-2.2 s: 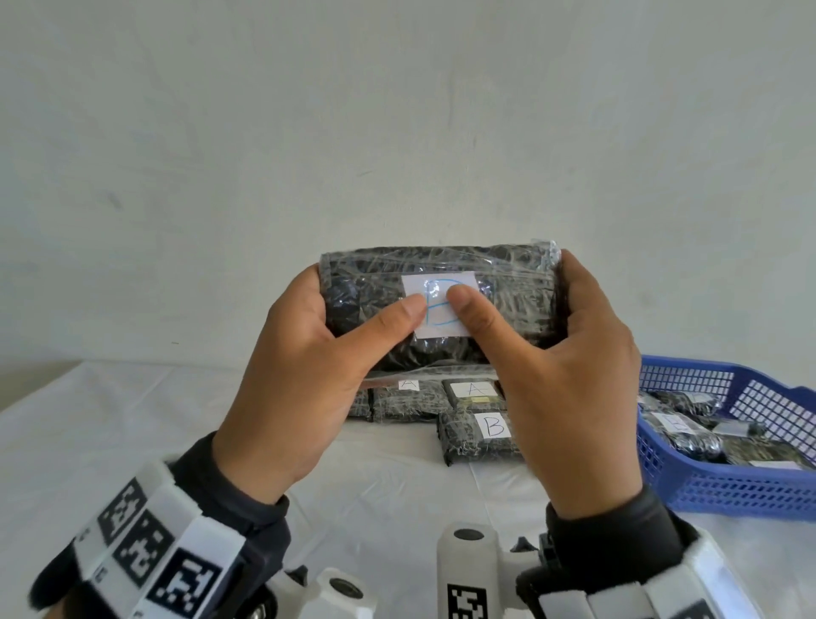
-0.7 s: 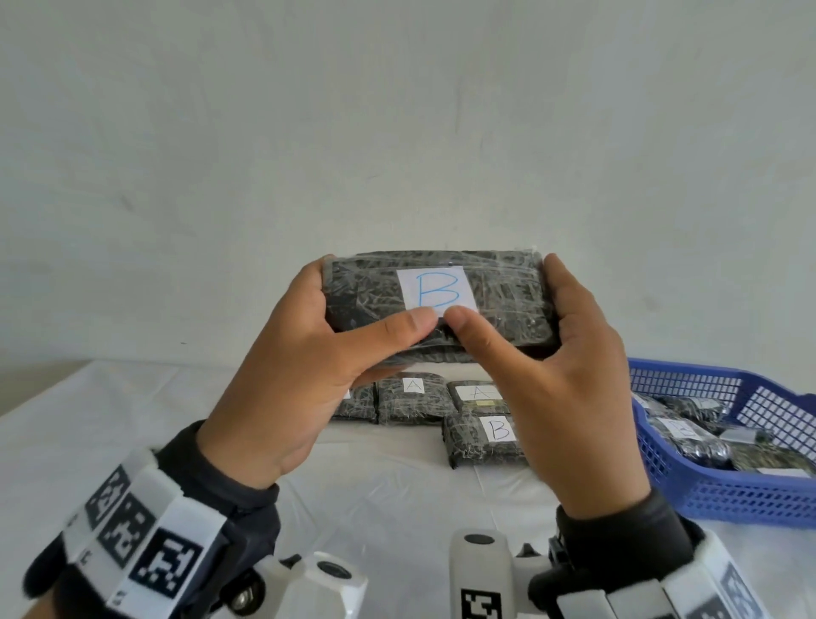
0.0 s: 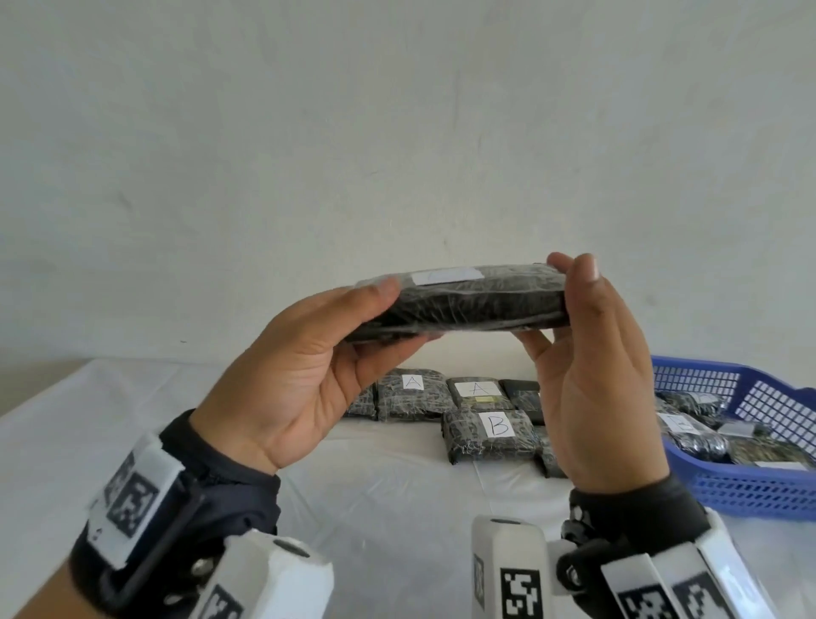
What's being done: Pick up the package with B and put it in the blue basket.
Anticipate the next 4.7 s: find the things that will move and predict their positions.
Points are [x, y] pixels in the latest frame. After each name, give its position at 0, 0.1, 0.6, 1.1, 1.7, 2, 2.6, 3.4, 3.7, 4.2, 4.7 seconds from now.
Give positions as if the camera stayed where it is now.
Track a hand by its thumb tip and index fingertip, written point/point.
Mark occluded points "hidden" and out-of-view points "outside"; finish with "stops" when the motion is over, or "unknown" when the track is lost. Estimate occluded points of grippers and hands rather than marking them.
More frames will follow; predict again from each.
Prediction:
black plastic-wrapped package with blue B label: [456, 301] [453, 297] [456, 307] [446, 312] [458, 302] [456, 303] [463, 313] [445, 337] [446, 342] [452, 348] [441, 330]
left hand: [385, 293]/[423, 304] [389, 271]/[410, 287] [395, 293]/[400, 294] [422, 304]/[392, 291] [356, 255]/[397, 291] [348, 260]/[409, 283] [442, 307]/[426, 302] [362, 242]/[387, 274] [396, 271]/[388, 324] [425, 317]/[410, 306] [374, 292]/[381, 315]
right hand: [595, 271]/[541, 265] [592, 278]/[537, 285] [507, 286]/[524, 271] [445, 304]/[524, 286] [563, 275]/[530, 292] [571, 269]/[519, 292] [463, 291]/[545, 284] [551, 273]/[536, 339] [516, 270]/[535, 342] [452, 300]/[511, 309] [517, 287]/[527, 296]

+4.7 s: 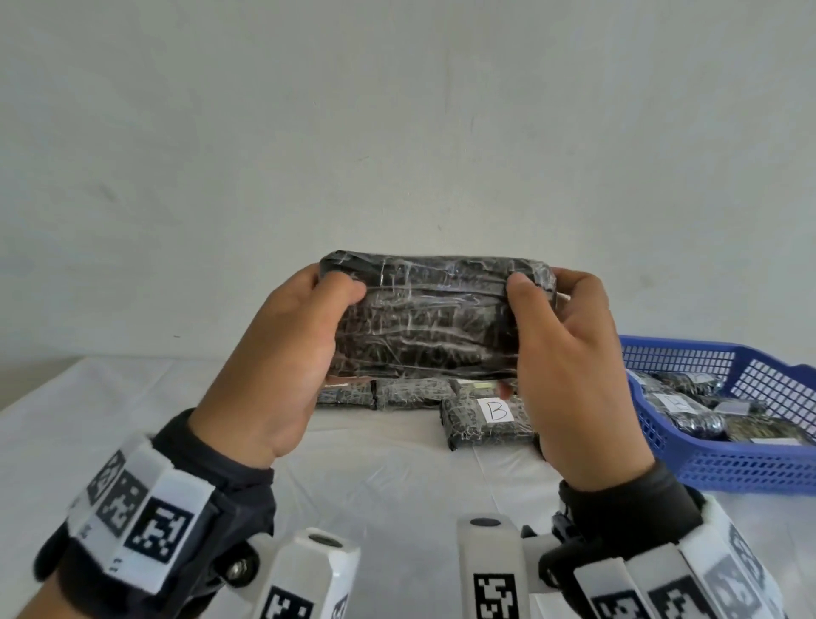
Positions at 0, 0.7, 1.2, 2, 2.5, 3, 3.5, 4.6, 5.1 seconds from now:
black plastic-wrapped package with blue B label: [436, 315] [455, 301] [446, 299] [438, 291] [426, 297] [438, 307] [455, 313] [443, 287] [442, 309]
left hand: [366, 277]/[374, 302] [407, 284]/[370, 233] [414, 298]/[372, 233] [373, 276]/[353, 250] [405, 307]/[381, 274] [397, 266]/[395, 294] [430, 296]/[425, 311] [327, 250]/[374, 266] [419, 277]/[434, 304]
right hand: [513, 269]/[523, 278] [505, 262]/[558, 256] [448, 286]/[551, 239] [482, 274]/[541, 246] [440, 303]/[518, 234] [550, 254]/[518, 281] [491, 267]/[546, 277] [547, 265]/[524, 270] [433, 341]/[464, 285]

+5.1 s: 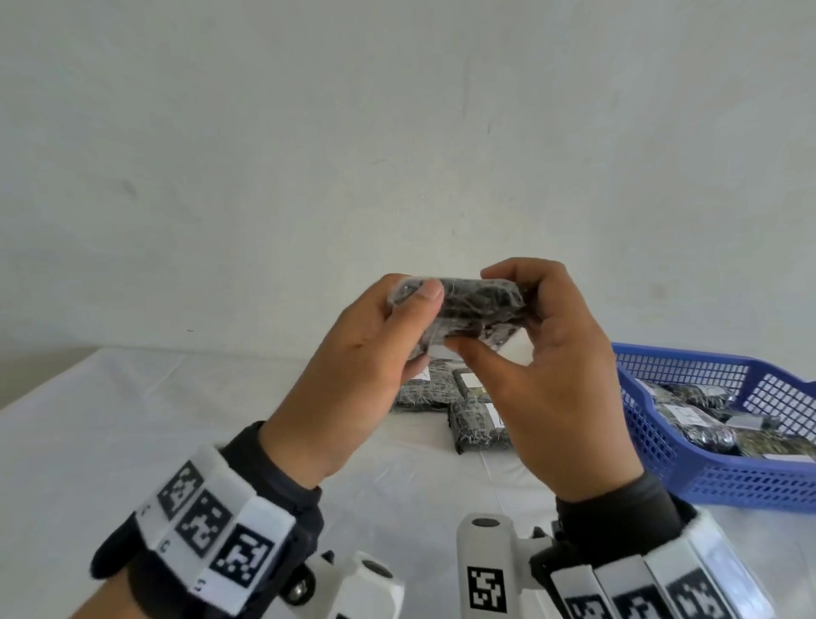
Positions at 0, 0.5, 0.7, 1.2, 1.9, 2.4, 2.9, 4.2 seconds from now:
black plastic-wrapped package with blue B label: [459, 313] [456, 313] [457, 315] [460, 340] [449, 336] [468, 324] [470, 323] [447, 339]
left hand: [439, 281]/[451, 307] [441, 290]/[449, 299] [438, 286]/[448, 303] [409, 288]/[442, 305] [430, 314]/[437, 285] [431, 291]/[459, 308] [445, 311]/[464, 307] [393, 318]/[427, 288]
right hand: [448, 344]/[482, 290] [461, 305]/[469, 299] [478, 301]/[469, 304] [525, 277]/[463, 308] [463, 343]/[460, 309] [496, 299]/[466, 310] [488, 315]/[469, 312] [493, 386]/[525, 258]

